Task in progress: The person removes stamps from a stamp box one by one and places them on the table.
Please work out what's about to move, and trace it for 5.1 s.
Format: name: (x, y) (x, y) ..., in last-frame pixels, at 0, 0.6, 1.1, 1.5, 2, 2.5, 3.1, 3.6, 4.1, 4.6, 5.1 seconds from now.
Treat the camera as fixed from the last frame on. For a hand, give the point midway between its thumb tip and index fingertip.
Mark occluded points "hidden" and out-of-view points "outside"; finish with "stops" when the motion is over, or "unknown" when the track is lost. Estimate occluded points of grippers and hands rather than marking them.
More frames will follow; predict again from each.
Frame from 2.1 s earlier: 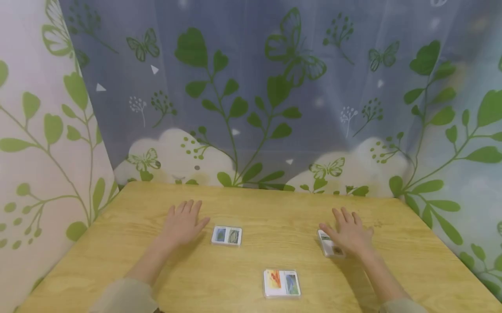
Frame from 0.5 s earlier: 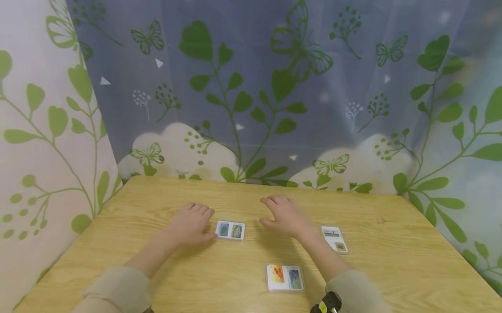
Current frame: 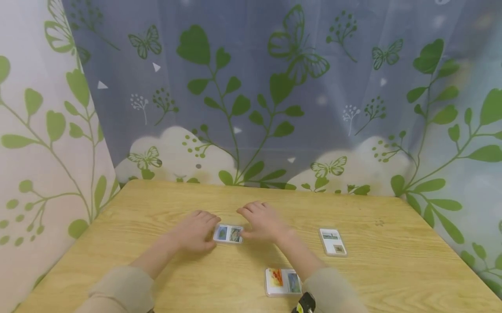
right hand: (240, 219) (231, 228) (228, 230) stops

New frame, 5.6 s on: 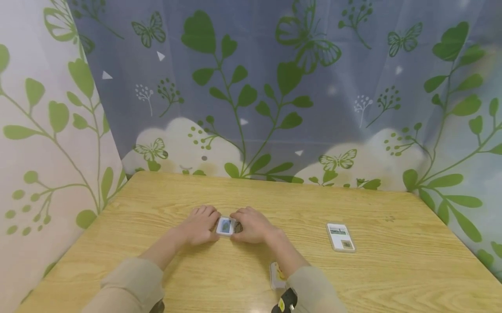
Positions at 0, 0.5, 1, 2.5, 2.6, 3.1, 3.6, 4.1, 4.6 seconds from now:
clear plastic stamp box lid: (231, 226) (230, 226) (231, 225) (239, 217) (242, 216) (259, 215) (263, 212) stops
right hand: (232, 222) (232, 223) (232, 223) (244, 211) (247, 209) (259, 209) (262, 209) (250, 210) (242, 218)

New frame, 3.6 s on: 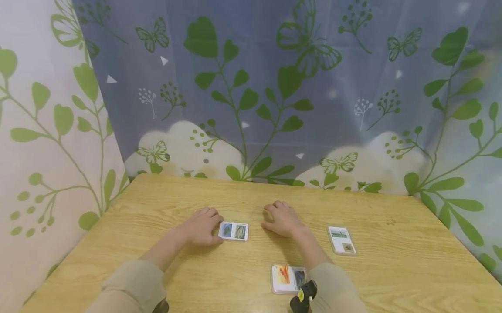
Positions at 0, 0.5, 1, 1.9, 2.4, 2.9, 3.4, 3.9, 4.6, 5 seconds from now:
green stamp with white border: (240, 232) (240, 232) (240, 233) (240, 233) (241, 231) (244, 226) (259, 204) (285, 194) (285, 209) (289, 209)
right hand: (263, 212) (251, 212) (243, 220) (243, 224) (244, 221) (250, 216) (267, 200) (290, 193) (292, 205) (296, 206)

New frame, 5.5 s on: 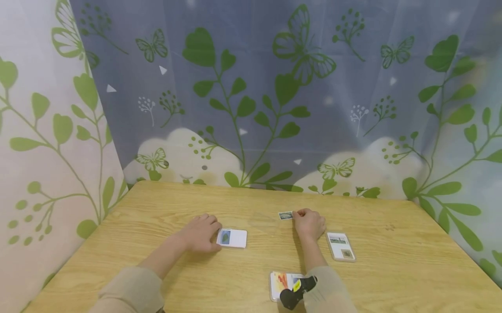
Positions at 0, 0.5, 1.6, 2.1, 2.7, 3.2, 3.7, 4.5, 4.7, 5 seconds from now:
right hand: (294, 210) (293, 202) (256, 207) (239, 214) (232, 218) (232, 222) (231, 225) stops

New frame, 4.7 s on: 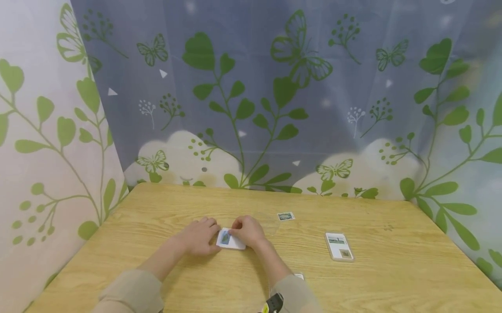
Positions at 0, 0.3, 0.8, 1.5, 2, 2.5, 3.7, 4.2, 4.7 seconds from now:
blue stamp with white border: (225, 237) (226, 236) (231, 225) (255, 209) (281, 206) (288, 213) (289, 223) (292, 226) (293, 226)
right hand: (232, 227) (234, 227) (239, 216) (262, 203) (287, 203) (294, 208) (298, 219) (301, 223) (302, 223)

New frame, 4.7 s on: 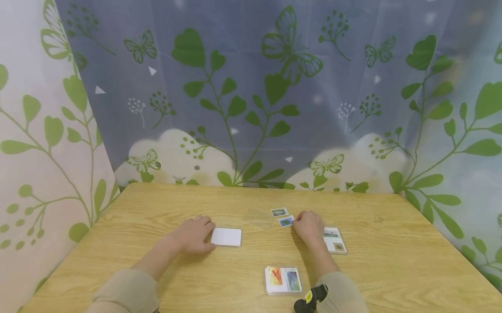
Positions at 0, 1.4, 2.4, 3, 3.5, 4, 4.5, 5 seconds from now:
clear plastic stamp box lid: (258, 216) (258, 216) (259, 215) (257, 216) (257, 216) (254, 216) (244, 218) (227, 229)
right hand: (295, 219) (278, 204) (261, 212) (258, 216) (257, 216) (255, 214) (245, 215) (233, 224)

